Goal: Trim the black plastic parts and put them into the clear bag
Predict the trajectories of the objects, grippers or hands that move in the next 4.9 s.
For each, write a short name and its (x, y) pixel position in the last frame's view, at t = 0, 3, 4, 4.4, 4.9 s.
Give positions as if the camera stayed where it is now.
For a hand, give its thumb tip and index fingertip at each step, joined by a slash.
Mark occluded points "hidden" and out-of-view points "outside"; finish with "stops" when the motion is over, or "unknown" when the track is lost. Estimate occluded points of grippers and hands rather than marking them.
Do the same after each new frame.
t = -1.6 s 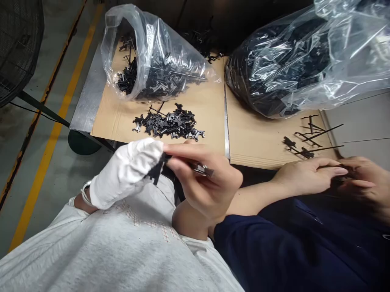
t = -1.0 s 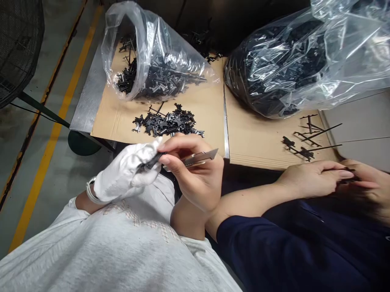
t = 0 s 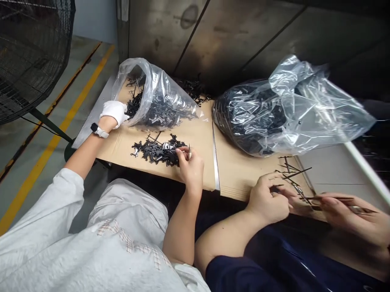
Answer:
metal trimming blade: (189, 152) hidden (177, 207) (196, 194) (191, 187)
small black plastic part: hidden (159, 197) (146, 185) (160, 193) (159, 184)
right hand: (178, 149)/(178, 152) (159, 206)/(152, 176) (158, 222)/(147, 182) (170, 185)/(161, 183) (169, 181)/(170, 192)

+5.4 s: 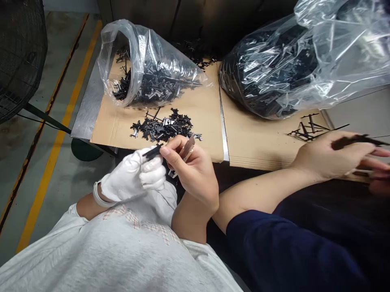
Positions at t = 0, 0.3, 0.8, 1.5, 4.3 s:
metal trimming blade: (186, 148) (187, 147) (188, 119) (176, 128) (182, 152)
small black plastic part: hidden hidden hidden (139, 117) (148, 161)
left hand: (165, 143)/(143, 168) (163, 151)/(155, 170) (119, 100)/(117, 99) (135, 111)/(138, 110) unknown
right hand: (159, 145)/(167, 159) (162, 142)/(168, 158) (173, 119)/(178, 125) (151, 117)/(151, 113) (153, 151)/(155, 161)

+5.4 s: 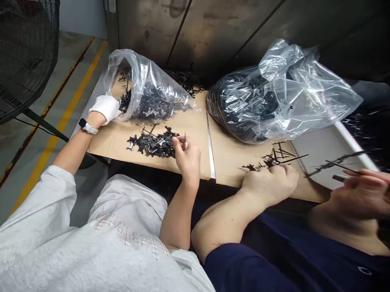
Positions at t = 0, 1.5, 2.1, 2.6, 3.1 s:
metal trimming blade: (185, 142) hidden hidden (175, 172) (175, 156)
small black plastic part: hidden (143, 173) (144, 177) (144, 174) (149, 157)
left hand: (120, 111)/(115, 112) (291, 197)/(304, 205) (315, 203)/(313, 205) unknown
right hand: (173, 137)/(172, 144) (145, 182)/(134, 158) (145, 187)/(134, 160) (154, 164)/(142, 164) (152, 150)/(158, 163)

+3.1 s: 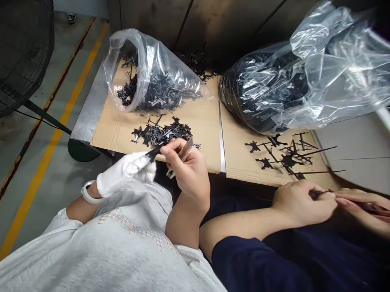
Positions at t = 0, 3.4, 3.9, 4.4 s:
metal trimming blade: (185, 149) (184, 170) (186, 159) (182, 130)
small black plastic part: hidden (153, 174) (149, 158) hidden
right hand: (160, 143)/(166, 157) (152, 176)/(148, 160) (156, 150)/(154, 156) (172, 126)/(170, 128)

